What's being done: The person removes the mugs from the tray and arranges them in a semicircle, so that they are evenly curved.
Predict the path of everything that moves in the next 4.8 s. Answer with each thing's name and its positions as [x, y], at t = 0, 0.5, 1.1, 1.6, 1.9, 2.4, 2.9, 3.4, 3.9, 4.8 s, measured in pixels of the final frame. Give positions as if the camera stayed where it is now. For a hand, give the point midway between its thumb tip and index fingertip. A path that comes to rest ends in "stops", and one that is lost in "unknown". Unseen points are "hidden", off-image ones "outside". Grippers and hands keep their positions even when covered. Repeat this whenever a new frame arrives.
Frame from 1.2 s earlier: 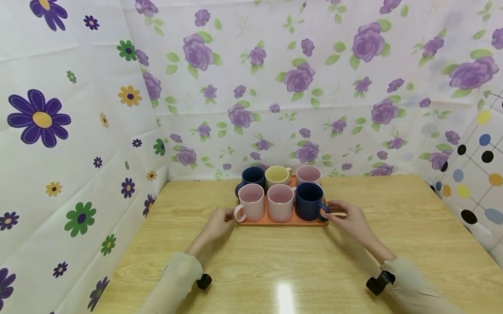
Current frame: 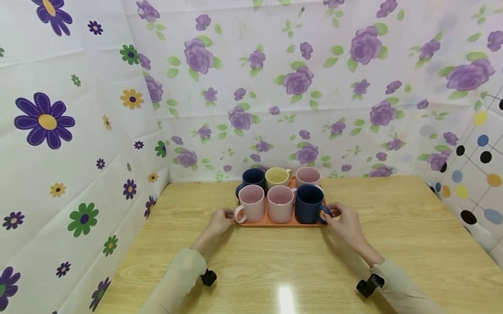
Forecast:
dark blue mug: [309, 204] [307, 206] [297, 216] [283, 226] [275, 235] [265, 245] [253, 257] [239, 272] [228, 286] [225, 294]
right hand: [320, 210] [321, 211] [313, 219] [300, 227] [293, 234] [283, 241] [273, 250] [260, 263] [248, 275] [249, 284]

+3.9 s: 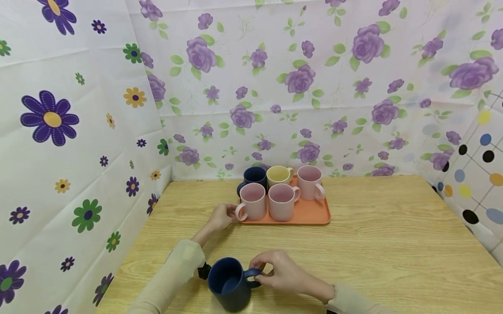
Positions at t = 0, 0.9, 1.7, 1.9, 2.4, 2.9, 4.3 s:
right hand: [249, 272] [250, 281] [277, 224] [286, 208] [296, 195] [293, 194] [297, 204]

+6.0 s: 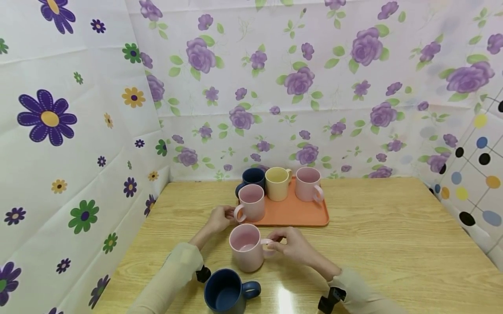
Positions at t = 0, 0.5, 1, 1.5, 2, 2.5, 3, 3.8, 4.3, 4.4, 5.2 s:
pink mug: [251, 202] [251, 202] [251, 202] [251, 202] [251, 202] [251, 202] [251, 202] [250, 204] [255, 203] [256, 204] [262, 202]
right hand: [264, 242] [260, 249] [260, 252] [261, 252] [256, 230] [247, 221] [242, 220] [238, 223] [251, 218] [254, 217] [265, 214]

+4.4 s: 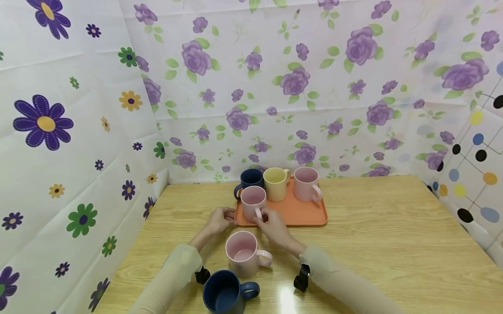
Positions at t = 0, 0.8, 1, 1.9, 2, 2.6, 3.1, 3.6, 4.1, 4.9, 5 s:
pink mug: [254, 204] [260, 203] [261, 206] [270, 221] [272, 223] [277, 233] stops
right hand: [252, 218] [263, 214] [266, 217] [281, 231] [283, 234] [290, 242] [294, 247] [293, 248] [298, 235] [312, 202] [313, 200]

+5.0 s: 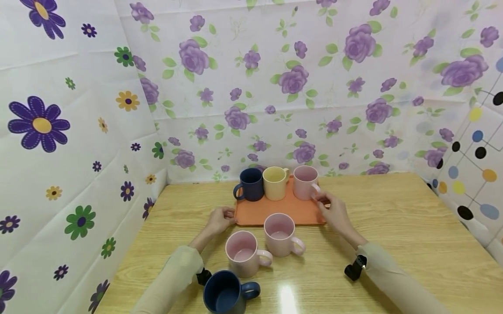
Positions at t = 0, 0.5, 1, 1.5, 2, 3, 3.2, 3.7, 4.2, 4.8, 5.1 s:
pink mug: [305, 182] [305, 183] [306, 185] [307, 188] [305, 191] [307, 206] [308, 207] [308, 211] [310, 218] [314, 230] [318, 234]
right hand: [312, 199] [314, 191] [310, 195] [312, 198] [314, 201] [320, 214] [321, 216] [322, 220] [326, 226] [333, 236] [336, 239]

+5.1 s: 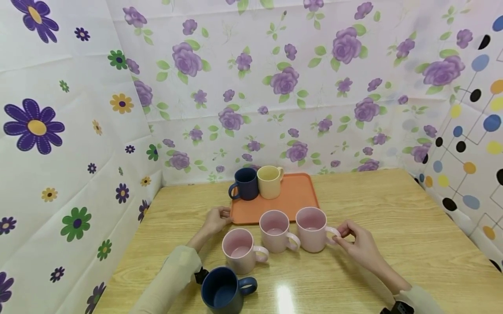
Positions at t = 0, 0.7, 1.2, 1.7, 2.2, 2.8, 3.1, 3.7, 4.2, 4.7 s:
right hand: [329, 234] [329, 242] [326, 242] [329, 229] [326, 214] [317, 200] [308, 195] [294, 190] [282, 185] [273, 188]

